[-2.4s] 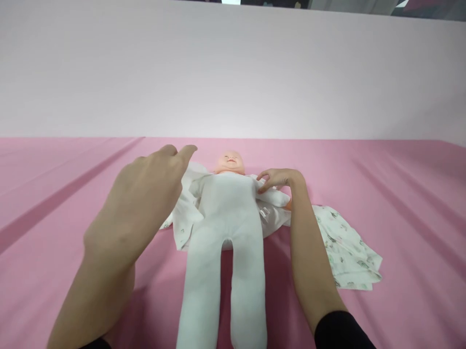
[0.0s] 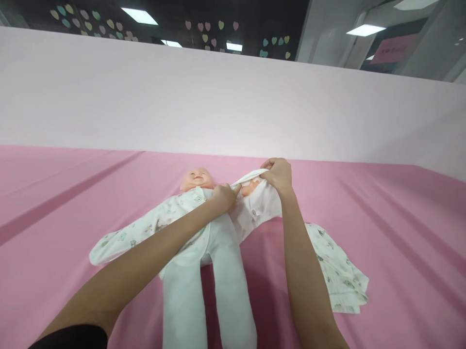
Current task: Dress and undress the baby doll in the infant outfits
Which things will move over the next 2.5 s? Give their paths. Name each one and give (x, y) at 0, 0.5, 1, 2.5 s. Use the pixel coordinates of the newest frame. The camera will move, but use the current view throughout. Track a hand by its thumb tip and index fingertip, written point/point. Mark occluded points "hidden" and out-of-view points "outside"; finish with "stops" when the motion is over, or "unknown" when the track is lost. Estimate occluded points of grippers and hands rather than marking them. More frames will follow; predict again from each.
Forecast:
baby doll with white cloth body: (210, 240) (207, 243) (207, 243) (209, 252)
white printed baby shirt: (211, 211) (204, 217) (203, 215) (207, 216)
left hand: (232, 198)/(238, 187) (232, 182)/(235, 188) (199, 191)/(204, 184) (202, 242)/(198, 219)
right hand: (264, 176)/(260, 169) (238, 198)/(232, 193) (234, 200)/(233, 196) (220, 254)/(236, 226)

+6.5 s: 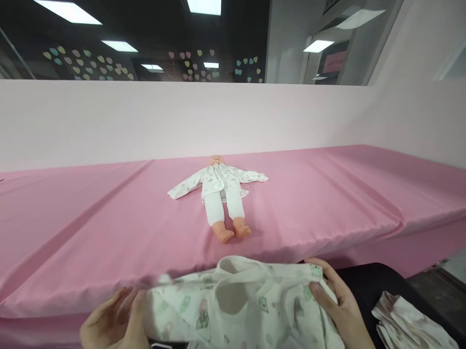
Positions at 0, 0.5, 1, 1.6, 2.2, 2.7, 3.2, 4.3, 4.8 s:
white printed baby pants: (240, 305) (246, 307) (252, 308) (239, 313) (230, 337) outside (212, 291) (210, 288) (231, 282)

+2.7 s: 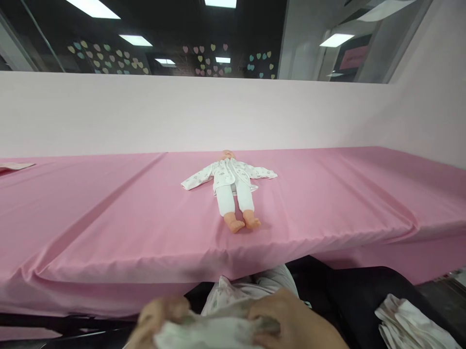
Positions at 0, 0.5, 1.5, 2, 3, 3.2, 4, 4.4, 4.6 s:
white printed baby pants: (211, 331) (240, 258) (229, 263) (248, 260) (243, 273) (246, 279) (250, 275) (269, 274) (266, 279)

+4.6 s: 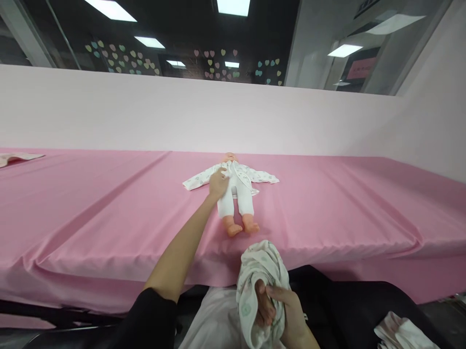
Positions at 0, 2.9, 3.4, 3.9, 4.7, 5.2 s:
baby doll with white cloth body: (234, 188) (226, 182) (228, 185) stops
white printed baby pants: (262, 286) (223, 222) (225, 227) (223, 230) (227, 230) (228, 228)
right hand: (268, 286)/(261, 295) (229, 179)/(224, 170) (213, 190)/(225, 172) (209, 215)/(207, 196) (233, 199)/(234, 201) (235, 207)/(235, 206)

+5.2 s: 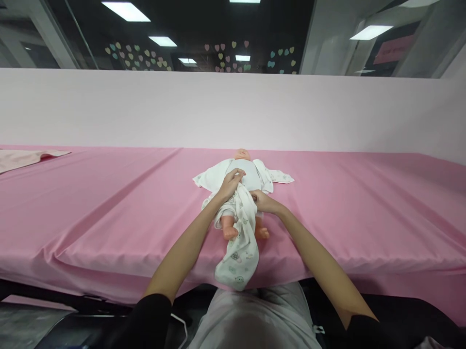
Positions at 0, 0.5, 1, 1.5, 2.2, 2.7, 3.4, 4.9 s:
white printed baby pants: (239, 231) (249, 219) (248, 216) (248, 214) (248, 211) (247, 207) (245, 205) (243, 203)
left hand: (244, 172)/(245, 176) (247, 184)/(245, 187) (243, 180)/(240, 177) (249, 191)/(250, 191) (251, 192)/(253, 190) stops
right hand: (246, 208)/(247, 207) (247, 188)/(244, 194) (250, 181)/(248, 184) (248, 187)/(244, 187) (249, 190)/(247, 186) (248, 187)/(246, 183) (252, 186)/(250, 182) (255, 189)/(251, 181)

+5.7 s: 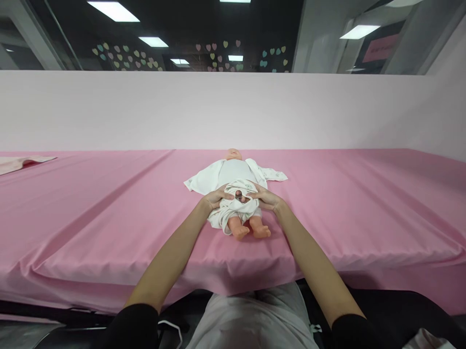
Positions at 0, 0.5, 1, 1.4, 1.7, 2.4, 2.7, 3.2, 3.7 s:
white printed baby pants: (234, 205) (235, 204) (235, 210) (237, 206) (230, 206) (239, 213) (235, 210) (234, 206) (231, 210)
left hand: (235, 200)/(238, 195) (240, 194)/(245, 188) (238, 194)/(249, 185) (235, 193)/(242, 186) (230, 190)/(235, 184) (255, 198)/(258, 189) (246, 187)/(248, 176) (239, 193)/(244, 182) (237, 196)/(231, 197)
right hand: (247, 197)/(240, 183) (251, 193)/(246, 181) (241, 199)/(234, 188) (260, 206)/(247, 200) (251, 207)/(244, 190) (245, 193)/(245, 183) (250, 194)/(245, 182) (243, 200)/(243, 180) (244, 213)/(237, 206)

